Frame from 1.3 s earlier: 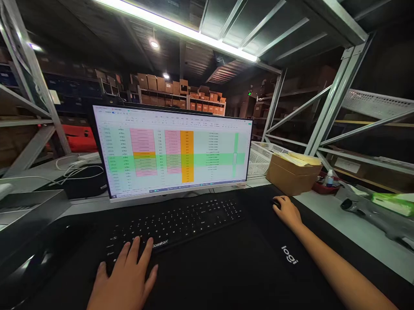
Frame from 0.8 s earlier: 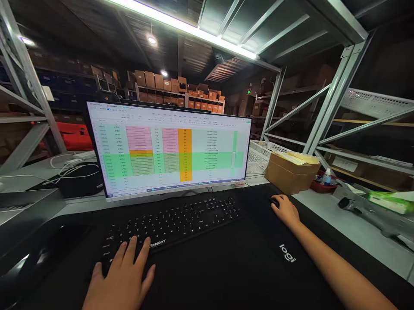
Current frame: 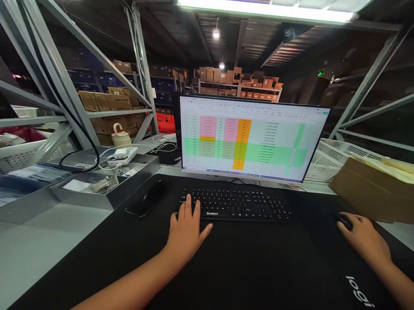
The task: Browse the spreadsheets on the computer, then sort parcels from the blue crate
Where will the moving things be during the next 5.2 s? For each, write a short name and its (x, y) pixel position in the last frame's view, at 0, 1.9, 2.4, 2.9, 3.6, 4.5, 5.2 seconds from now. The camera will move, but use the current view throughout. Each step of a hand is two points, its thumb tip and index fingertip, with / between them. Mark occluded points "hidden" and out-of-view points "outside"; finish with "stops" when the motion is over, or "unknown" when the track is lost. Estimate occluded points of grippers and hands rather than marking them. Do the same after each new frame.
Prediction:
left hand: (207, 222)/(198, 202) (201, 220)/(201, 203) (200, 222)/(201, 204) stops

